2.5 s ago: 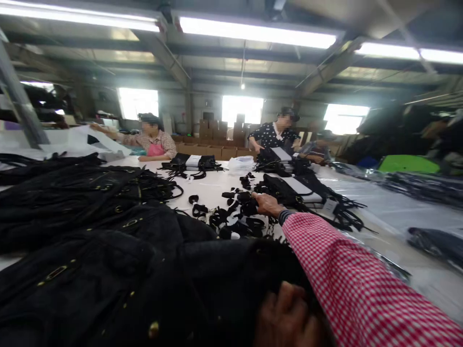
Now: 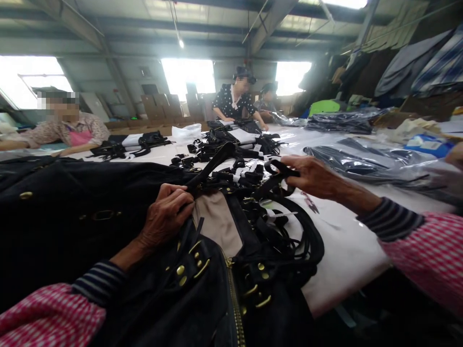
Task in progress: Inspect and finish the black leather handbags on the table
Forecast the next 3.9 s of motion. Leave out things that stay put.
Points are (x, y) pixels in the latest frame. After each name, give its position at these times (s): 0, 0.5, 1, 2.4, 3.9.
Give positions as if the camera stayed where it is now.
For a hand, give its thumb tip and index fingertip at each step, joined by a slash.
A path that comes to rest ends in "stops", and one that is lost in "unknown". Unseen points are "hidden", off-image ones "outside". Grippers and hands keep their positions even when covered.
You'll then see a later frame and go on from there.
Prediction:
black leather handbag with gold buckles: (148, 275) (151, 267) (146, 269) (150, 257) (147, 266)
bundled black strap with metal clasp: (279, 178) (280, 220) hidden (265, 226) (271, 225)
right hand: (286, 182)/(276, 179) (276, 216)/(279, 219) (243, 165)/(247, 162) (296, 187)/(298, 191) (266, 212)/(266, 211)

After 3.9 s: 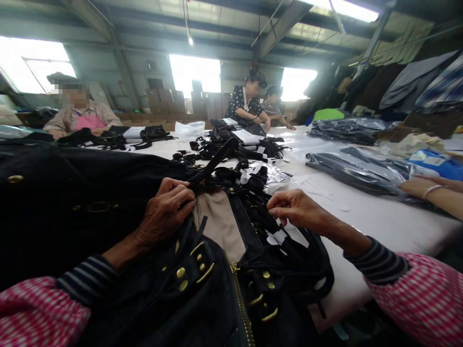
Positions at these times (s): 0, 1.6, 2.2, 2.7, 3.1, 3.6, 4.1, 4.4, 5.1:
black leather handbag with gold buckles: (141, 265) (148, 275) (140, 278) (138, 279) (138, 275) (138, 270) (135, 269) (138, 268) (139, 271)
bundled black strap with metal clasp: (273, 229) (242, 185) (266, 238) (263, 238) (266, 236) (264, 250) hidden hidden hidden
left hand: (194, 201)/(193, 204) (194, 200)/(192, 204) (193, 200)/(191, 205) (192, 200)/(191, 206) (195, 198)/(192, 204) (191, 192)/(190, 196) (188, 193)/(187, 198) (190, 193)/(189, 199) (188, 201)/(197, 199)
right hand: (271, 215)/(270, 214) (257, 195)/(270, 199) (267, 230)/(284, 238) (261, 220)/(270, 223) (238, 218)/(238, 216) (229, 216)/(229, 219) (215, 204)/(216, 206) (213, 202)/(215, 205) (212, 203)/(211, 207)

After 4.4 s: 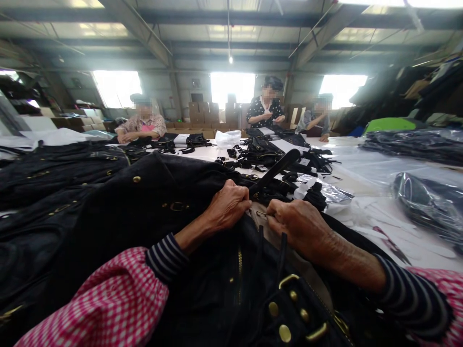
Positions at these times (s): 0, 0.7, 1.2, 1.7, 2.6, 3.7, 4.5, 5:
black leather handbag with gold buckles: (203, 270) (203, 274) (206, 277) (206, 278) (202, 275) (206, 276) (206, 274) (215, 291)
left hand: (247, 202)/(246, 208) (245, 211)/(255, 210) (254, 202)/(257, 197) (265, 209)/(270, 199) (266, 203)/(266, 205) (268, 204)/(269, 207) (267, 207)/(268, 212) (269, 244)/(301, 250)
right hand: (272, 216)/(272, 219) (270, 217)/(268, 220) (267, 215)/(262, 210) (265, 203)/(270, 207) (275, 201)/(271, 197) (268, 200)/(270, 203) (267, 203)/(273, 211) (347, 244)/(327, 224)

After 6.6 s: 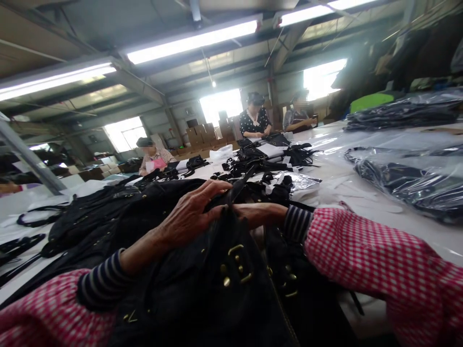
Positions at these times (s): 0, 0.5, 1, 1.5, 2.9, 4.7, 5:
black leather handbag with gold buckles: (184, 275) (201, 246) (210, 252) (211, 250) (207, 265) (75, 298) (75, 298)
black leather handbag with gold buckles: (97, 241) (97, 241) (97, 241) (97, 241) (97, 241) (42, 295) (45, 300)
left hand: (226, 212)/(233, 199) (242, 183)/(234, 190) (242, 181)/(238, 185) (245, 181)/(239, 184) outside (101, 278)/(104, 278) (48, 332)/(52, 328)
right hand: (231, 236)/(221, 233) (258, 192)/(253, 191) (255, 193)/(251, 195) (254, 188)/(252, 190) (292, 270)/(290, 273) unknown

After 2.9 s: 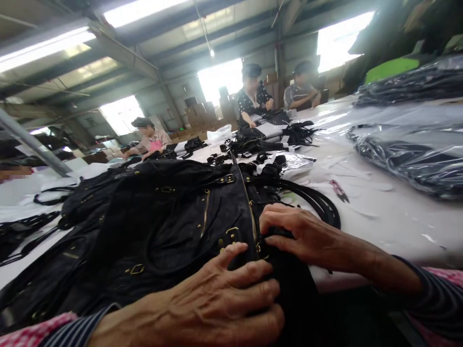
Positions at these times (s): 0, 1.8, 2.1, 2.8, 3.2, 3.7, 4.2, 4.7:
black leather handbag with gold buckles: (181, 231) (68, 257) (68, 257) (68, 257) (68, 257) hidden hidden hidden
black leather handbag with gold buckles: (61, 265) outside outside outside hidden (129, 252) (153, 240) (139, 233)
left hand: (268, 335)/(275, 317) (103, 244)/(107, 244) (67, 282)/(71, 280) outside outside (189, 160)/(200, 126) (180, 162)/(186, 148) (119, 167)/(115, 150)

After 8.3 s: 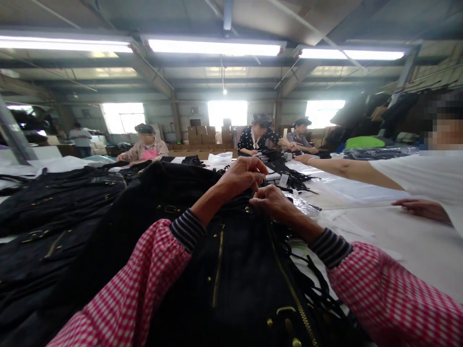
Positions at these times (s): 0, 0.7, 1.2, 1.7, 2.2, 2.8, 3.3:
black leather handbag with gold buckles: (188, 265) (188, 260) (189, 268) (193, 274) (189, 255) (187, 262) (188, 263)
left hand: (263, 179)/(268, 176) (277, 174)/(271, 183) (258, 186)/(252, 189) (254, 184)/(251, 184) (256, 161)/(254, 175) (253, 170)/(247, 171) (249, 175)/(243, 176)
right hand: (250, 202)/(257, 210) (273, 202)/(269, 201) (265, 195)/(266, 200) (320, 294)/(326, 312) (259, 175)/(253, 166) (269, 188)/(266, 191) (263, 192)/(258, 193)

